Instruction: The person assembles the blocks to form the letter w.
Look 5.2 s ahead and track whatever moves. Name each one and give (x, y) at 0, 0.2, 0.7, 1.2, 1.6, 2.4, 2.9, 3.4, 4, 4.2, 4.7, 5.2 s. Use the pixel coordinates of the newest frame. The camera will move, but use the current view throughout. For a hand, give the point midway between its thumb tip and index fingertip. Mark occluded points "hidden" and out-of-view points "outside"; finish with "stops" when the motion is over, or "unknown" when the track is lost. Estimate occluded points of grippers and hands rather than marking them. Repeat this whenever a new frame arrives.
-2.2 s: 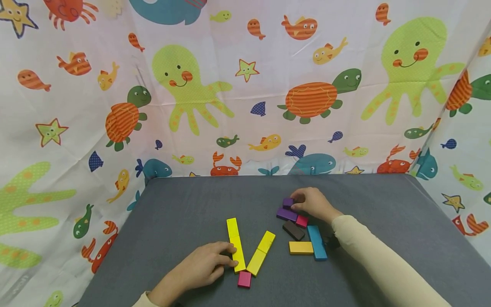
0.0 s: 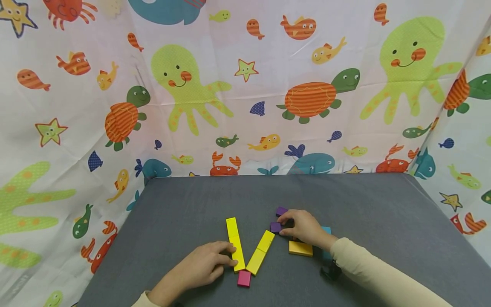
purple rectangular block: (282, 212) (282, 212) (282, 212) (282, 212) (282, 212) (286, 214) (285, 215) (287, 221) (291, 238) (292, 248) (286, 243) (285, 242)
orange-yellow rectangular block: (301, 248) (301, 248) (301, 248) (301, 248) (301, 248) (301, 248) (301, 248) (301, 248) (302, 262) (302, 271) stops
dark brown rectangular block: (300, 232) (300, 232) (300, 232) (300, 232) (300, 232) (300, 232) (300, 232) (300, 232) (314, 252) (317, 260) stops
right hand: (280, 227) (279, 227) (279, 226) (288, 208) (289, 210) (287, 213) (287, 214) (288, 219) (293, 237) (294, 244) (289, 242) (287, 241)

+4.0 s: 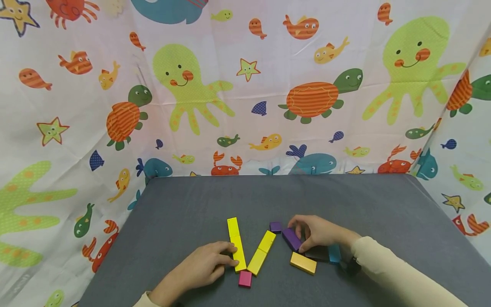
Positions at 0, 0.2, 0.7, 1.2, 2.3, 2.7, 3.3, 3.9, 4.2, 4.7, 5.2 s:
orange-yellow rectangular block: (303, 263) (303, 272) (303, 273) (303, 273) (303, 273) (303, 273) (303, 273) (303, 275) (304, 276) (308, 272) (304, 262)
dark brown rectangular block: (317, 253) (319, 261) (324, 263) stops
right hand: (295, 237) (296, 245) (291, 242) (289, 241) (289, 240) (289, 239) (299, 247) (303, 270) (303, 271) (308, 267) (304, 258)

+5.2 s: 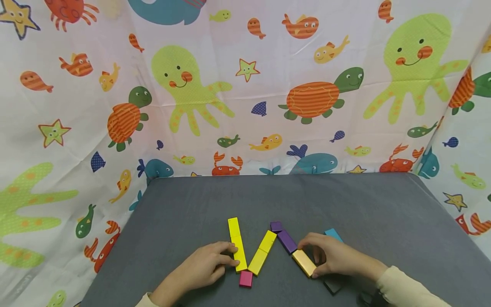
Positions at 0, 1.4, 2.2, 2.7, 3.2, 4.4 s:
right hand: (304, 259) (303, 262) (305, 258) (326, 258) (335, 261) (335, 262)

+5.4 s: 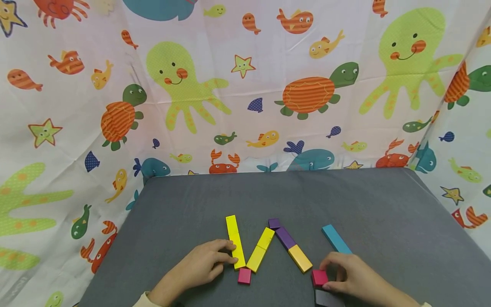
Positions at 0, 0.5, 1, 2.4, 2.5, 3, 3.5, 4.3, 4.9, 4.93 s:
right hand: (323, 277) (319, 278) (317, 277) (324, 279) (326, 283) (329, 291) (336, 263) (341, 235) (337, 240) (337, 240)

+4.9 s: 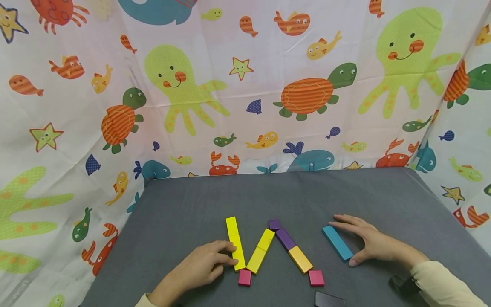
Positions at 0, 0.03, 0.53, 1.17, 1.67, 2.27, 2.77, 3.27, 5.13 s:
long blue block: (338, 243) (337, 243) (335, 244) (327, 247) (327, 247) (322, 249) (322, 251) (321, 253) (328, 231)
right hand: (337, 240) (337, 240) (334, 240) (327, 246) (327, 245) (324, 248) (324, 251) (323, 250) (299, 257)

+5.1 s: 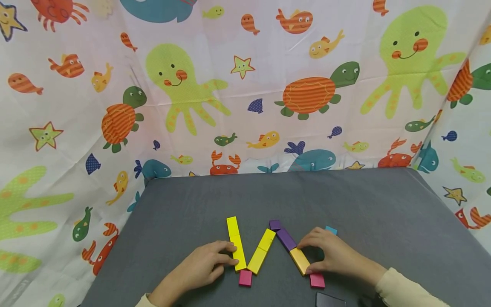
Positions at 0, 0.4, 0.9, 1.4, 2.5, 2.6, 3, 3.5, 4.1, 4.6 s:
long blue block: (331, 232) (331, 232) (331, 232) (331, 232) (331, 232) (331, 232) (331, 232) (331, 232) (331, 232) (332, 246)
right hand: (300, 258) (300, 258) (301, 261) (301, 260) (302, 258) (304, 259) (316, 274) (317, 279) (317, 275) (333, 245)

